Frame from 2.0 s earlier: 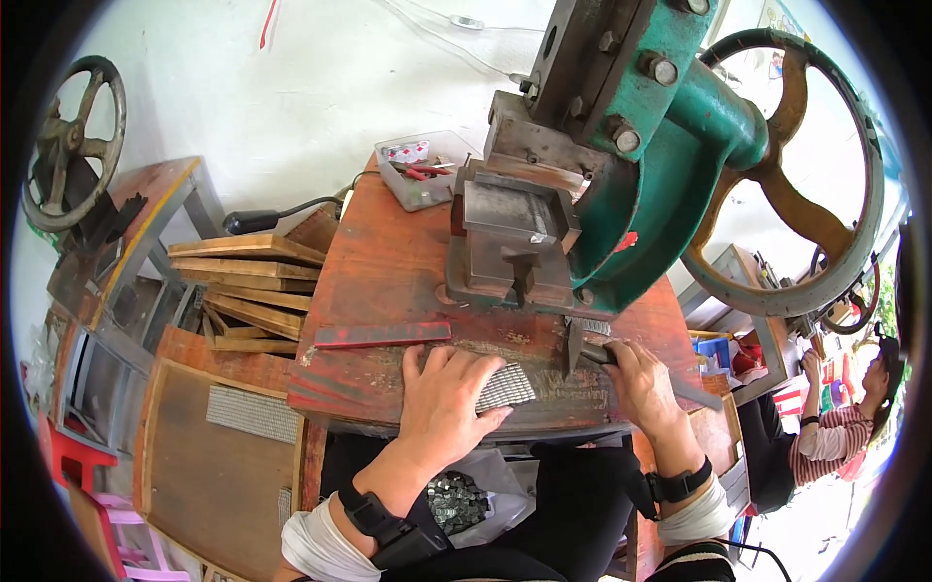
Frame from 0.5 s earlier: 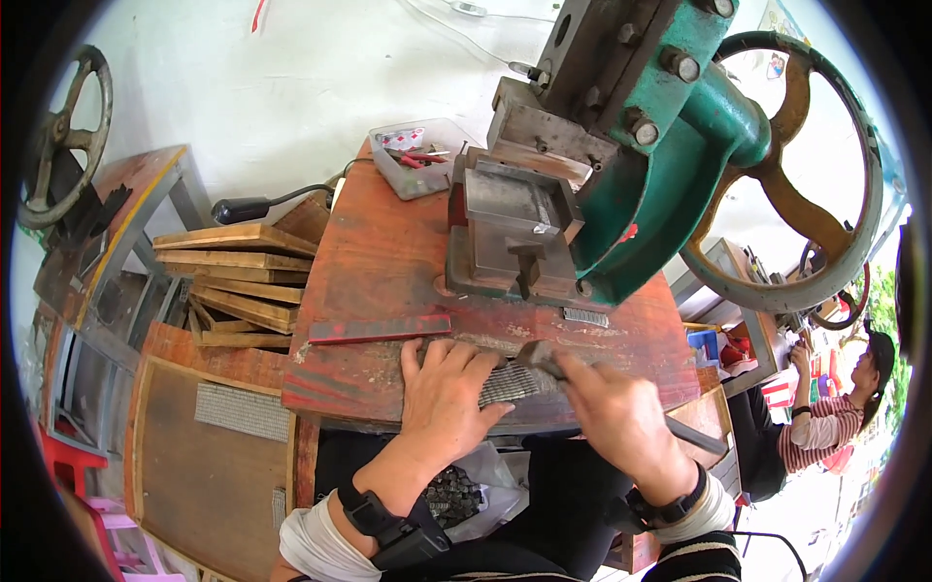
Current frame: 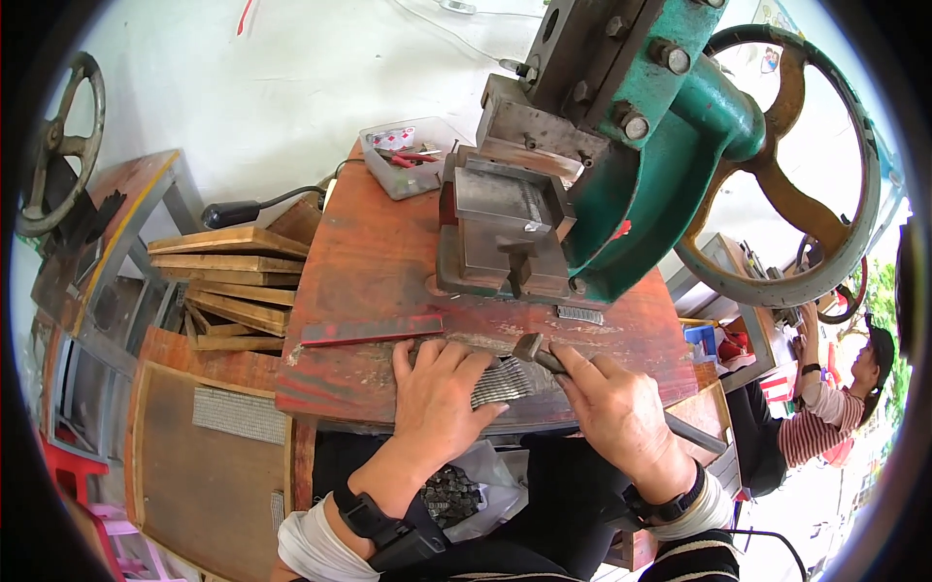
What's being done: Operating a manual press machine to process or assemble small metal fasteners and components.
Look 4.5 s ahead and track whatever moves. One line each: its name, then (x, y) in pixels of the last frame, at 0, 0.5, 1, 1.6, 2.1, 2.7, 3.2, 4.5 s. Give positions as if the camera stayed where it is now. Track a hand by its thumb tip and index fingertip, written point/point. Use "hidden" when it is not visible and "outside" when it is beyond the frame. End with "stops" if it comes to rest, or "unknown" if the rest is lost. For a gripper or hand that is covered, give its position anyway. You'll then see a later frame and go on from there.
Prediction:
hammer with dark handle: (594, 384) (600, 383) (627, 394) (634, 353) (686, 355) stops
stack of ribbed metal strips: (498, 381) (502, 380) (498, 378) (489, 380) (487, 379) (532, 364) (529, 361) (483, 376)
left hand: (499, 407)/(488, 362) (498, 406)/(494, 362) (496, 404)/(511, 364) (476, 409)/(469, 349) (470, 405)/(465, 354) (512, 393)/(502, 328) (512, 391)/(498, 326) (466, 406)/(464, 355)
right hand: (566, 384)/(561, 344) (574, 383)/(568, 347) (594, 392)/(593, 361) (599, 356)/(601, 328) (510, 403)/(495, 340) (552, 392)/(564, 294) (550, 391)/(556, 290) (505, 398)/(499, 332)

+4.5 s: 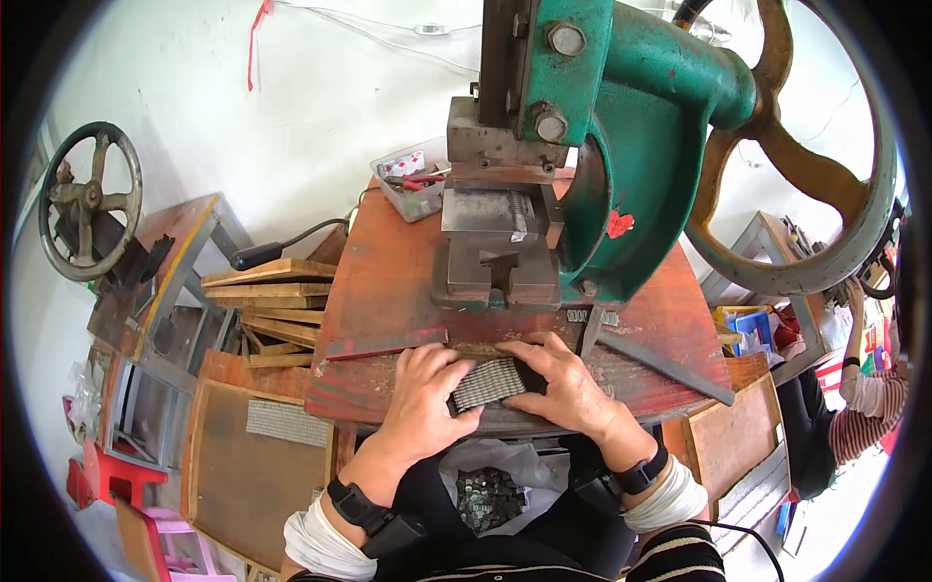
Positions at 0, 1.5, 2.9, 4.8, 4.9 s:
stack of ribbed metal strips: (488, 384) (479, 361) stops
left hand: (476, 412)/(470, 365) (510, 408)/(520, 400) (471, 400)/(469, 378) (508, 412)/(499, 396) (496, 418)/(482, 396)
right hand: (513, 404)/(501, 342) (551, 399)/(540, 365) (512, 384)/(512, 364) (550, 401)/(545, 382) (537, 408)/(534, 389)

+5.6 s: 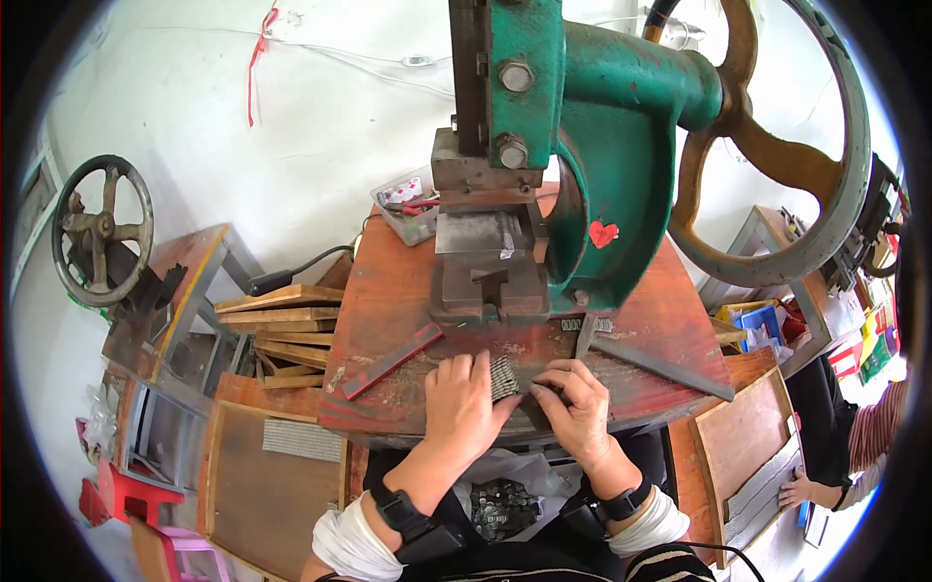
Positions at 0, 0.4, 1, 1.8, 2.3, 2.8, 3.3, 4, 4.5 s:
stack of ribbed metal strips: (495, 378) (455, 418) hidden hidden hidden hidden hidden hidden hidden
stack of ribbed metal strips: hidden hidden hidden (276, 437) (277, 431) (342, 392) (478, 386) (495, 235) (499, 221)
small dark metal plate: (536, 403) (559, 412) (572, 406) (585, 399) (579, 402) (546, 417) (512, 385) (536, 230) hidden
left hand: (509, 400)/(487, 357) (409, 376)/(471, 387) (312, 448)/(309, 447) (283, 443)/(272, 433) (282, 442)/(269, 437) (343, 416)/(339, 383) (470, 415)/(465, 372) (484, 255)/(469, 217) (412, 371)/(392, 338)
right hand: (533, 390)/(539, 378) (551, 402)/(555, 392) (574, 402)/(574, 397) (586, 392)/(586, 387) (579, 395)/(579, 390) (545, 408)/(546, 401) (501, 406)/(483, 354) (514, 263)/(530, 219) (524, 234)/(537, 219)

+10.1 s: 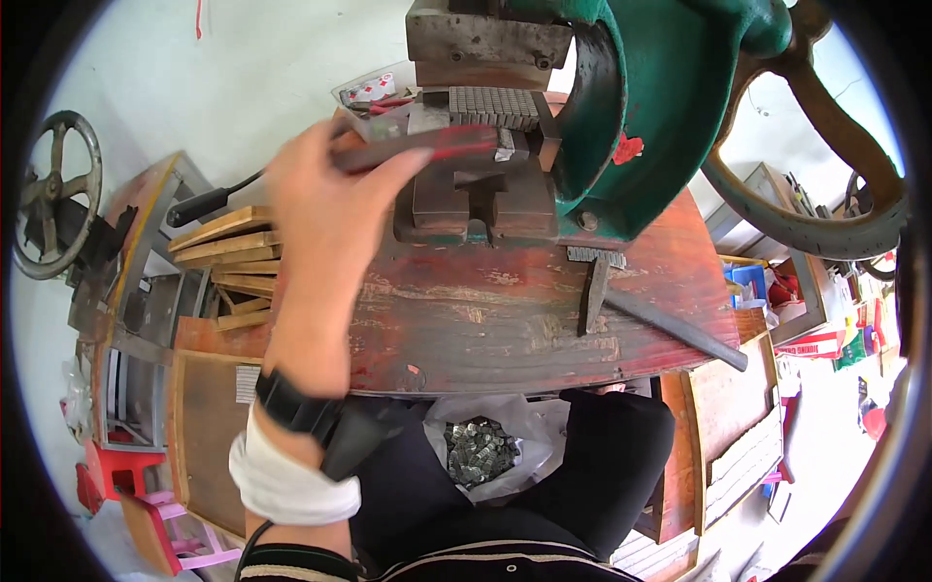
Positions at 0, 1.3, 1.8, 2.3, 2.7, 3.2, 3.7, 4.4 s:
hammer with dark handle: (652, 316) (666, 308) (679, 309) (679, 309) (679, 309) (675, 315) (632, 328) (587, 362)
stack of ribbed metal strips: (492, 106) (443, 168) (494, 336) stops
flat red metal bar: (415, 148) hidden (347, 305) stops
left hand: (410, 156)/(341, 130) (452, 195)/(420, 146) (493, 369)/(485, 305) (499, 375)/(491, 317) (502, 372)/(495, 315) (509, 370)/(495, 317) (504, 368)/(479, 320) (507, 367)/(479, 320)
right hand: (879, 231)/(871, 193) (654, 324)/(656, 294) (525, 370)/(514, 291) (523, 375)/(510, 324) (534, 368)/(524, 327) (633, 323)/(631, 285) (609, 335)/(610, 306) (541, 346)/(546, 301)

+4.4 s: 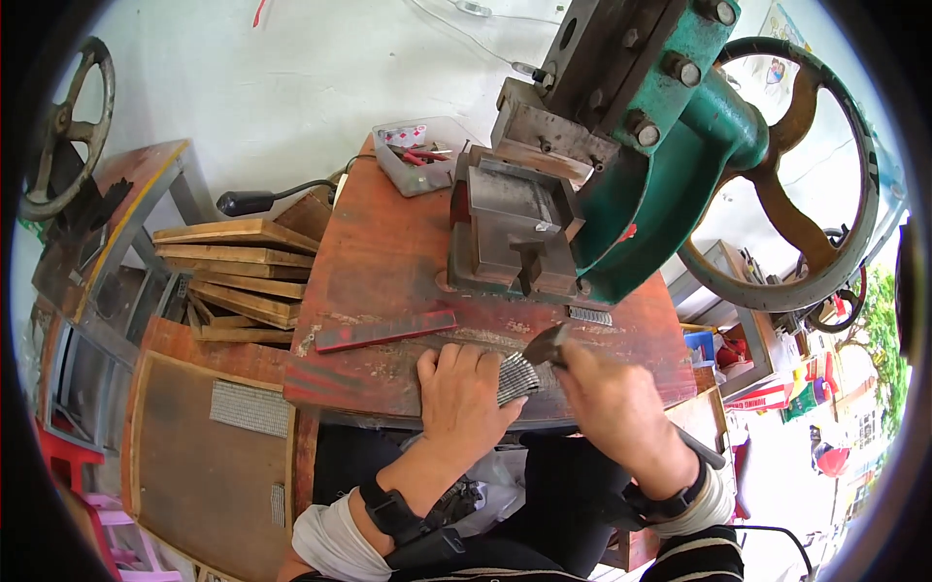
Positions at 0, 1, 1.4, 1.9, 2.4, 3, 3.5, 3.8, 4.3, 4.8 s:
hammer with dark handle: (600, 390) (592, 385) (588, 393) (606, 398) (651, 367) (657, 363) stops
stack of ribbed metal strips: (513, 378) (514, 380) (511, 379) (510, 377) (498, 376) (489, 378) (491, 373) (512, 364) (521, 365) (522, 366)
left hand: (515, 402)/(498, 358) (515, 402)/(498, 359) (516, 402)/(499, 356) (512, 402)/(496, 356) (503, 403)/(492, 353) (475, 404)/(471, 355) (481, 399)/(473, 352) (514, 385)/(500, 343) (519, 386)/(505, 343) unknown
right hand: (559, 380)/(567, 343) (550, 374)/(558, 342) (548, 381)/(554, 354) (564, 389)/(571, 361) (603, 353)/(607, 324) (515, 397)/(503, 344) (517, 393)/(510, 331) (537, 393)/(543, 312) stops

